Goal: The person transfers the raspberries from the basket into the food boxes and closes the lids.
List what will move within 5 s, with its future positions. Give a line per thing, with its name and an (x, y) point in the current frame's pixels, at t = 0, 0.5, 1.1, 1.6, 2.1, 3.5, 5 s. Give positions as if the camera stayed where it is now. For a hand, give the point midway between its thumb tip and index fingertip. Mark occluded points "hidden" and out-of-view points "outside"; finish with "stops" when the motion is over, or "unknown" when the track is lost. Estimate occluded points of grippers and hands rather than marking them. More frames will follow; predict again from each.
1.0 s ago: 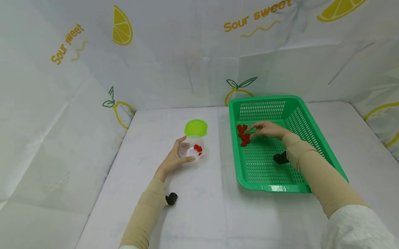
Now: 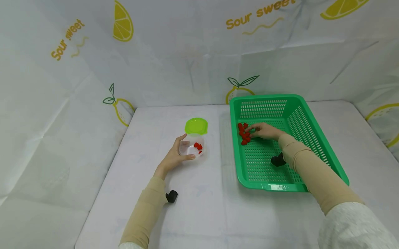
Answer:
red raspberry: (248, 134) (249, 134) (253, 130) (252, 124) (239, 121) (199, 123) (199, 142)
right hand: (253, 134) (254, 134) (259, 129) (257, 124) (245, 121) (203, 121) (203, 142)

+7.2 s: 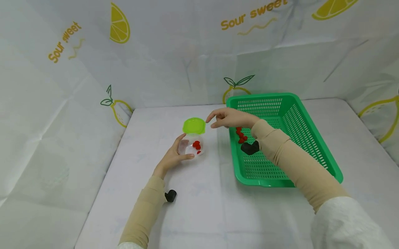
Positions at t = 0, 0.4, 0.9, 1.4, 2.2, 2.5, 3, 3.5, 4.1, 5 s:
red raspberry: (245, 138) (245, 138) (245, 138) (245, 138) (245, 138) (244, 137) (246, 135) (245, 126) (230, 120) (202, 121)
right hand: (214, 124) (233, 119) (248, 126) (251, 133) (250, 139) (250, 139) (252, 136) (251, 127) (236, 120) (206, 121)

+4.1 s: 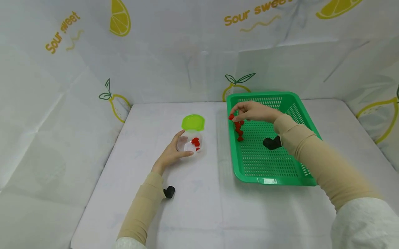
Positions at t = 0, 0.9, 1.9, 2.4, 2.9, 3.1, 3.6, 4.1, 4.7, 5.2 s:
red raspberry: (231, 117) (203, 118) (191, 130) (192, 136) (192, 138) (192, 138) (194, 147) stops
right hand: (236, 118) (207, 118) (195, 131) (196, 137) (196, 138) (197, 138) (197, 138) (195, 136) (198, 123) (223, 113)

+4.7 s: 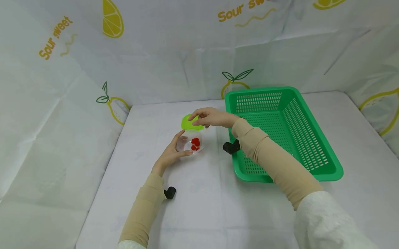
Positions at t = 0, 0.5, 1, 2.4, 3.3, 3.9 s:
red raspberry: (241, 130) (241, 130) (241, 130) (241, 130) (241, 130) (241, 120)
right hand: (196, 123) (220, 112) (242, 115) (246, 132) (246, 132) (246, 122)

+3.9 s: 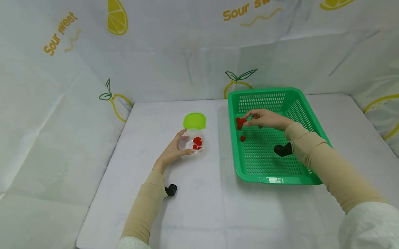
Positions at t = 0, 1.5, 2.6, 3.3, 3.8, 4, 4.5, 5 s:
red raspberry: (244, 120) (188, 118) (190, 134) (190, 147) stops
right hand: (249, 122) (193, 120) (195, 136) (195, 137) (195, 136) (195, 132) (204, 120) (229, 114)

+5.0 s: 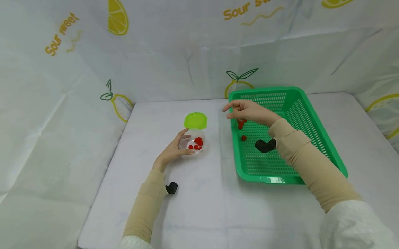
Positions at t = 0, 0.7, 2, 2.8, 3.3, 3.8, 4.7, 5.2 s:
red raspberry: (244, 138) (244, 138) (243, 138) (244, 135) (245, 124) (233, 115) (198, 120) (193, 127)
right hand: (230, 114) (249, 126) (249, 140) (250, 137) (251, 126) (238, 117) (203, 122) (199, 128)

